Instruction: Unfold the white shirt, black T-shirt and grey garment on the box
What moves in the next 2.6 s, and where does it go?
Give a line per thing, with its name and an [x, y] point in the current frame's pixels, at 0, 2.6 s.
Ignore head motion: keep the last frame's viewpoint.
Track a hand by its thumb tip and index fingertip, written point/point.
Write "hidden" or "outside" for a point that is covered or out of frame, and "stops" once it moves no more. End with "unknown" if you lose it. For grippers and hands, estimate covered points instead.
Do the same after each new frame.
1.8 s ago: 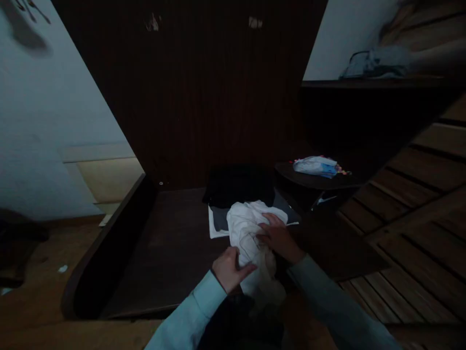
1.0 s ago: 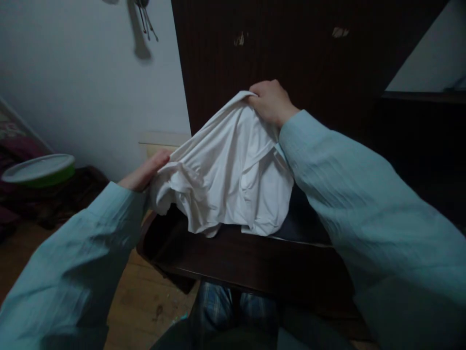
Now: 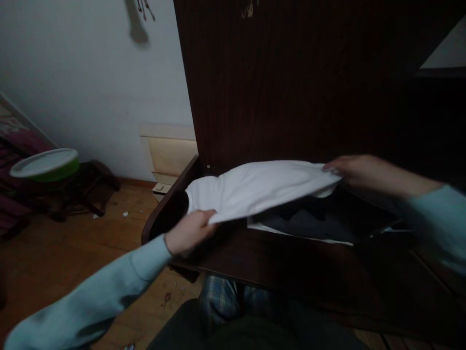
white shirt: [258, 189] [194, 219]
left hand: [227, 233]/[228, 238] [167, 140]/[157, 145]
right hand: [326, 174]/[316, 174] [244, 162]/[243, 163]

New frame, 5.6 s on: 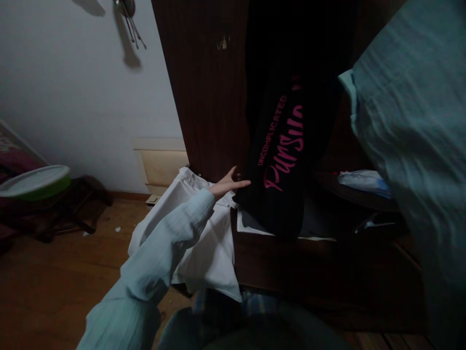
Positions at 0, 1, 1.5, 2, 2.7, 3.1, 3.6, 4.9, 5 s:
black T-shirt with pink lettering: hidden hidden hidden [152, 193] [195, 204] [197, 213] stops
grey garment: [313, 220] [313, 220] [313, 220] [313, 220] [313, 220] [313, 220] [279, 210] [298, 180] [295, 184]

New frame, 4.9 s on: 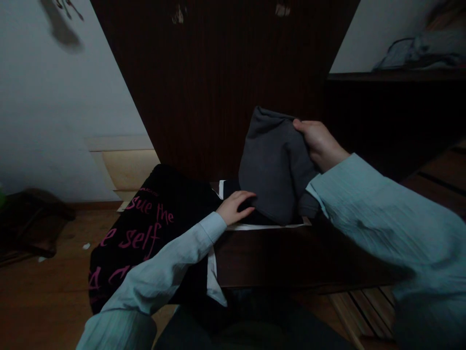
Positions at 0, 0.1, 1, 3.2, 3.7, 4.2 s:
grey garment: [275, 170] [273, 176] [240, 214] [229, 207] [223, 221] [227, 215]
left hand: [252, 209]/[255, 194] [262, 217]/[261, 188] [183, 180]/[180, 186] [188, 217]/[178, 200] [183, 220]/[180, 218] unknown

